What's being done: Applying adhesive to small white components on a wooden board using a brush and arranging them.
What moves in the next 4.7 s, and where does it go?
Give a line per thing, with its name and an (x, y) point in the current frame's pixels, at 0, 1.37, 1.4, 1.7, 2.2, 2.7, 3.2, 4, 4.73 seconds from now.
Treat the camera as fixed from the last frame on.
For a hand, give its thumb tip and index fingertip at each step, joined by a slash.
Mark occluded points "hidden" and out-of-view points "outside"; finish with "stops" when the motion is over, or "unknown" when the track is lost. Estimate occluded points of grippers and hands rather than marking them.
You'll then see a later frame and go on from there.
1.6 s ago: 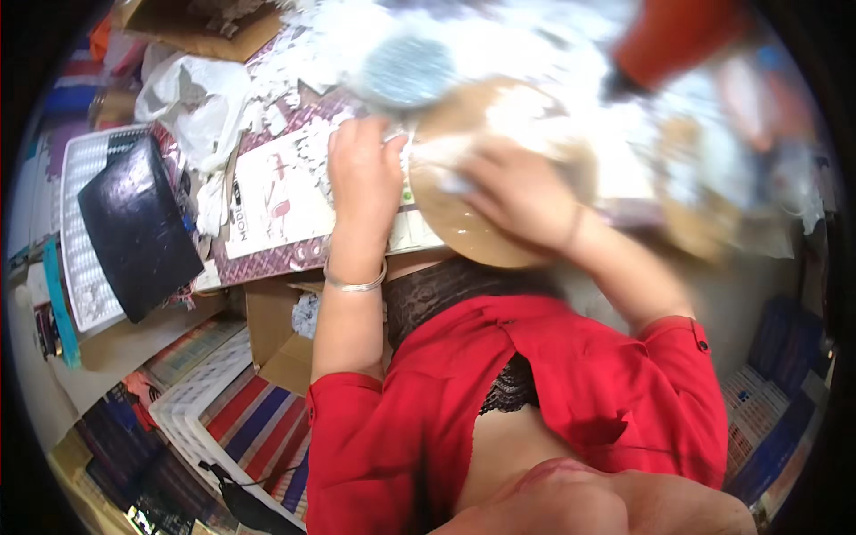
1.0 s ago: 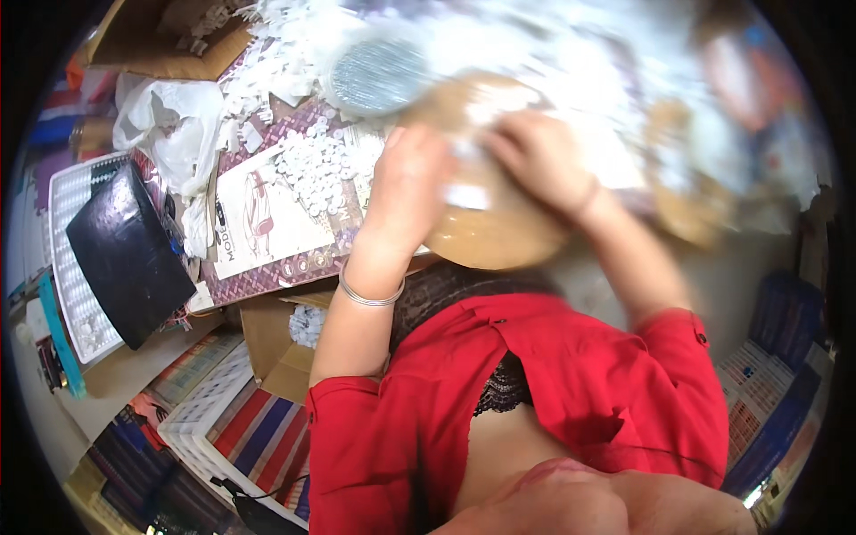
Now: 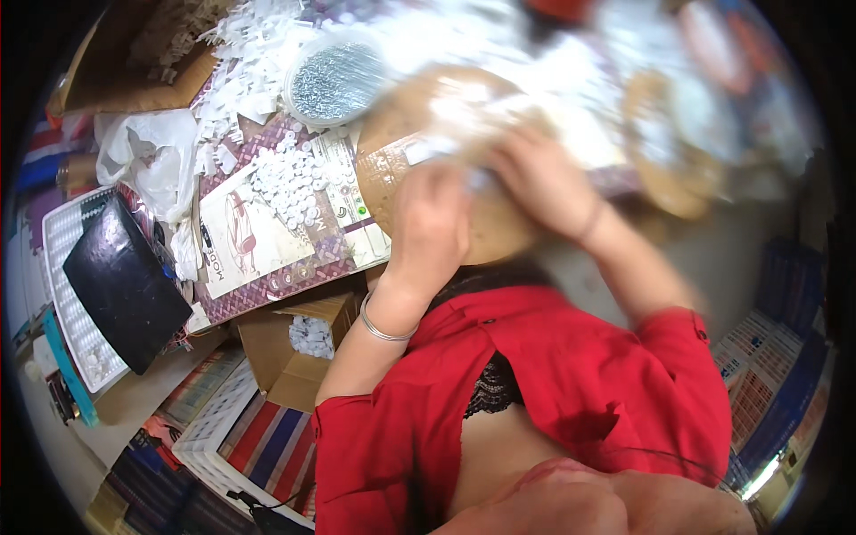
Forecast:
small white component assembly: (428, 148) (453, 147) (453, 147) (447, 144) (447, 144) (447, 144) (447, 142) (447, 138) (459, 140)
left hand: (467, 197)/(466, 174) (447, 154)/(440, 133) (447, 154)/(439, 133) (453, 174)/(438, 150) (462, 188)/(451, 174) (465, 187)/(455, 174) (339, 160)/(334, 155) (439, 175)/(458, 148) (432, 180)/(448, 147)
right hand: (494, 158)/(499, 153) (467, 141)/(458, 130) (467, 141)/(458, 130) (544, 110)/(559, 104) (482, 159)/(482, 149) (497, 169)/(482, 161) (393, 138)/(390, 135) (454, 129)/(467, 124) (453, 118)/(469, 116)

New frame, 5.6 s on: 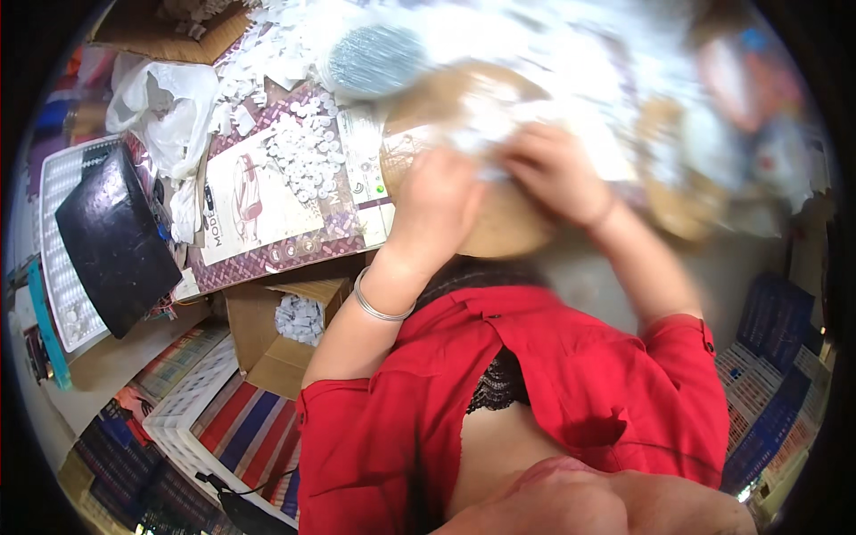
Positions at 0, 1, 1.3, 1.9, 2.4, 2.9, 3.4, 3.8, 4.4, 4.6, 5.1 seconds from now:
small white component assembly: (492, 171) (494, 174) (494, 174) (494, 174) (494, 174) (494, 174) (469, 174) (488, 169) stops
small white component assembly: (469, 140) (469, 138) (485, 133) (475, 135) (470, 133) (482, 125) stops
left hand: (483, 184)/(477, 164) (480, 182)/(473, 165) (467, 160)/(468, 147) (468, 154)/(465, 121) (465, 152)/(461, 113) (456, 160)/(481, 142) (452, 152)/(468, 141) (466, 190)/(476, 180) (473, 190)/(467, 157) (467, 193)/(457, 150) (483, 183)/(477, 146)
right hand: (507, 160)/(502, 151) (496, 135)/(493, 128) (423, 1)/outside (482, 18)/outside (461, 12)/(460, 3) outside (486, 174)/(487, 163) (510, 171)/(509, 159) (665, 198)/(679, 192) (523, 191)/(515, 171) (528, 155)/(522, 135)

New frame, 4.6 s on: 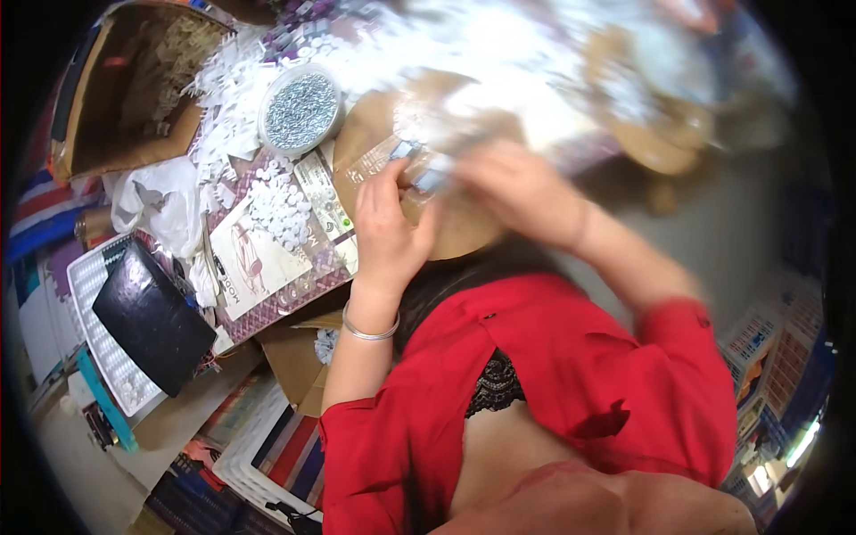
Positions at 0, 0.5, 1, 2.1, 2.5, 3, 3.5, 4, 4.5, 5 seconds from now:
thin glue brush: hidden hidden hidden hidden hidden hidden hidden hidden (719, 115) (510, 115)
small white component assembly: (404, 151) (404, 151) (404, 151) (404, 151) (404, 151) (404, 151) (404, 151) (404, 151) (426, 142) (420, 145)
left hand: (436, 200)/(409, 164) (443, 187)/(421, 155) (479, 140)/(466, 132) (418, 97)/(409, 89) (409, 102)/(406, 94) (413, 165)/(405, 148) (412, 160)/(411, 152) (432, 203)/(446, 180) (408, 160)/(407, 144) (412, 162)/(410, 153)
right hand: (481, 182)/(462, 167) (476, 146)/(461, 129) (489, 144)/(468, 130) (431, 105)/(420, 93) (426, 109)/(416, 96) (462, 100)/(456, 87) (453, 179)/(438, 165) (512, 123)/(502, 113) (720, 120)/(739, 111) (551, 104)/(543, 93)

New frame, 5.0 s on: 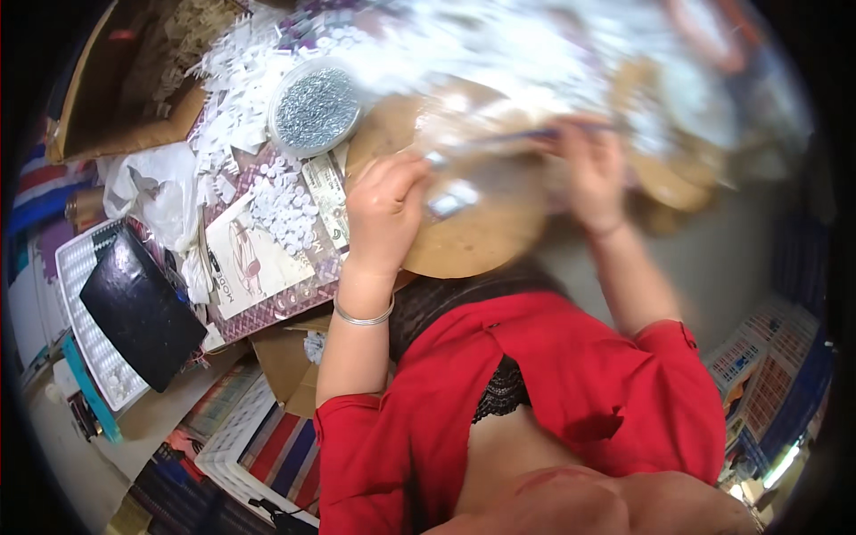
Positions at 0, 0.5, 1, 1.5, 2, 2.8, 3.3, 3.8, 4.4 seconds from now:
thin glue brush: (528, 135) (574, 157) hidden hidden hidden hidden hidden hidden hidden
small white component assembly: (435, 159) (436, 157) (423, 161) (435, 111) (424, 160) (432, 156) (430, 162) (429, 159) (435, 150)
left hand: (423, 175)/(422, 166) (442, 220)/(439, 210) (416, 176)/(413, 158) (445, 121)/(425, 92) (418, 200)/(412, 186) (428, 173)/(415, 148) (434, 178)/(418, 150) (427, 175)/(423, 153) (428, 172)/(419, 148)
right hand: (572, 129)/(564, 116) (632, 155)/(629, 143) (621, 74)/(619, 62) (487, 60)/(460, 22) (461, 205)/(451, 174) (456, 155)/(446, 140) (459, 157)/(446, 142) (471, 173)/(447, 150) outside

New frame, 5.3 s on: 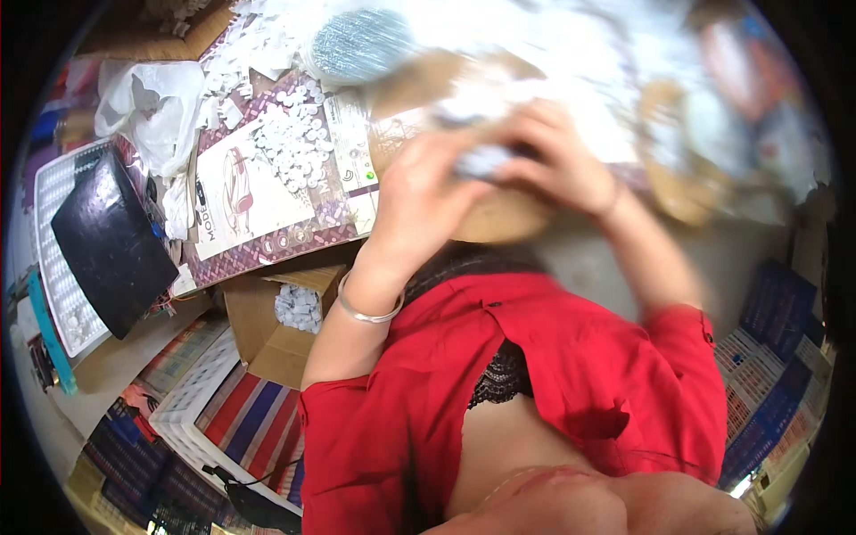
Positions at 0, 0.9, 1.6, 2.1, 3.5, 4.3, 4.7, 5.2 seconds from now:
orange power tool: hidden hidden hidden hidden outside (643, 75) outside hidden
small white component assembly: (483, 163) (486, 166) (487, 164) (487, 164) (469, 131) (471, 117) hidden hidden
left hand: (488, 187)/(478, 138) (480, 176)/(483, 147) (383, 119)/(379, 115) (466, 117)/(466, 111) (482, 149)/(463, 106) (478, 149)/(458, 119) (289, 216)/(281, 205) (238, 122)/(229, 126)
right hand: (497, 173)/(496, 140) (501, 166)/(499, 148) (368, 27)/(379, 23) (355, 28)/(367, 23) outside (526, 115)/(521, 94) outside (254, 92)/(249, 89)

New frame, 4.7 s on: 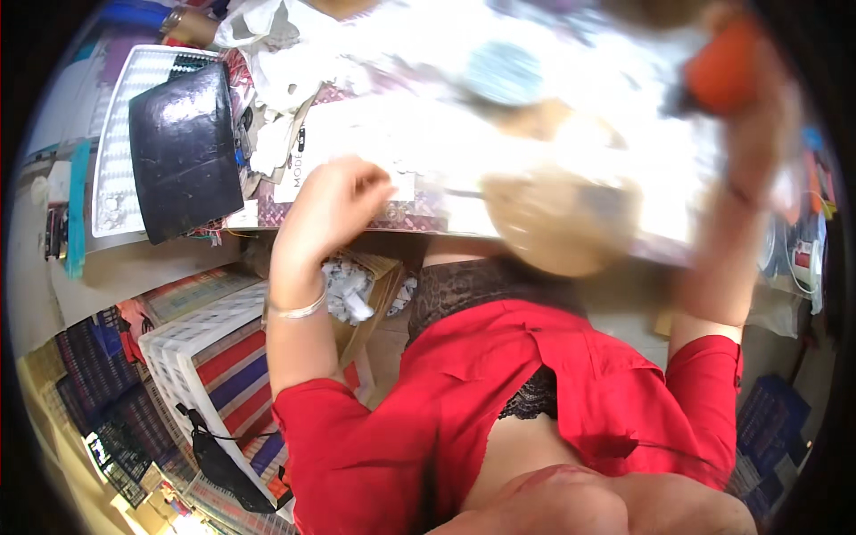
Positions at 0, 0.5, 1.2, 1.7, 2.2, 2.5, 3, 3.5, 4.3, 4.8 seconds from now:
orange power tool: (722, 70) hidden hidden (686, 80) hidden hidden hidden hidden hidden hidden
left hand: (389, 191)/(380, 179) (358, 91)/(347, 91) (555, 173)/(563, 154) (554, 172)/(560, 153) (553, 169)/(558, 151) (557, 170)/(559, 152) (558, 171)/(561, 155) (561, 197)/(567, 176) (567, 222)/(572, 203) (564, 217)/(571, 197)
right hand: (690, 92)/(699, 74) (386, 70)/(381, 66) (583, 115)/(591, 115) (588, 165)/(590, 161) (584, 178)/(588, 166) (591, 157)/(595, 151) (584, 159)/(590, 156) (601, 127)/(602, 121) (611, 190)/(611, 187) (587, 213)/(591, 225)

